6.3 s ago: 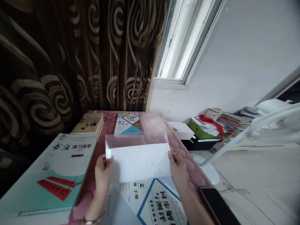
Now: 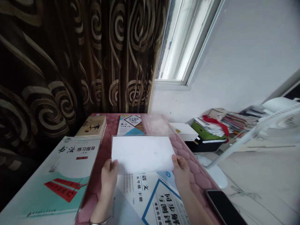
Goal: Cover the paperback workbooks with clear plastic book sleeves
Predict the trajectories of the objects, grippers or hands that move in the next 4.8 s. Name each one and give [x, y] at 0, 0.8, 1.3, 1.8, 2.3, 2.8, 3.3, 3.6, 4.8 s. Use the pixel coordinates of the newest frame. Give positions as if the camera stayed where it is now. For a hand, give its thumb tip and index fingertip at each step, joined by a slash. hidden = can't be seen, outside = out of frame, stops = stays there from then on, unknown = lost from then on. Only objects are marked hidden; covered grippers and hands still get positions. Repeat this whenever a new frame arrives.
left hand: [117, 159]/[116, 163] [117, 159]/[116, 164] [118, 158]/[116, 164] [117, 158]/[116, 165] [116, 159]/[115, 166] [116, 159]/[115, 165] [117, 157]/[115, 156] [116, 157]/[111, 151] [142, 159]/[138, 150]
right hand: [173, 155]/[174, 161] [173, 157]/[171, 160] [173, 157]/[172, 162] [174, 159]/[173, 163] [174, 158]/[173, 164] [175, 159]/[174, 164] [170, 150]/[168, 155] [164, 148]/[163, 151] [162, 150]/[160, 149]

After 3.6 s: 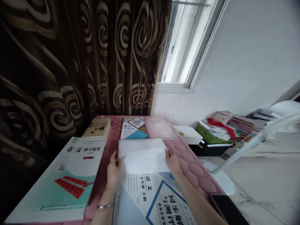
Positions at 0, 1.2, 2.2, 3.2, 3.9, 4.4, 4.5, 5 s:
left hand: [120, 157]/[115, 152] [145, 160]/[141, 151] [139, 152]/[136, 144] [128, 153]/[124, 147] [124, 163]/[123, 157] stops
right hand: [167, 150]/[166, 153] [165, 153]/[163, 151] [136, 148]/[137, 143] [154, 146]/[158, 142] [122, 153]/[121, 153] [121, 153]/[122, 155] [121, 151]/[122, 153] [133, 154]/[134, 150]

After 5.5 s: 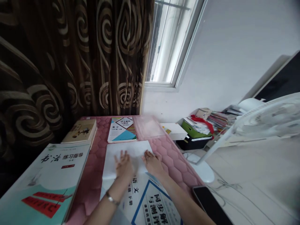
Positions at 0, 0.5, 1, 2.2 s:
left hand: [129, 163]/[130, 156] [155, 159]/[151, 150] [156, 159]/[151, 151] [113, 164]/[112, 159]
right hand: [143, 156]/[143, 153] [150, 147]/[154, 148] [150, 149]/[154, 150] [147, 145]/[150, 146]

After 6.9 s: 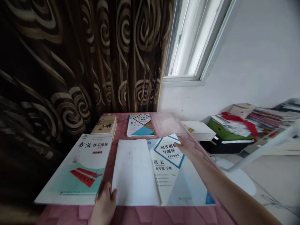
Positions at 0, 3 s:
white and blue Chinese language workbook: [158, 171] [170, 172]
clear plastic book sleeve: [136, 171] [168, 169]
left hand: [111, 189]/[112, 193] [143, 157]/[140, 149]

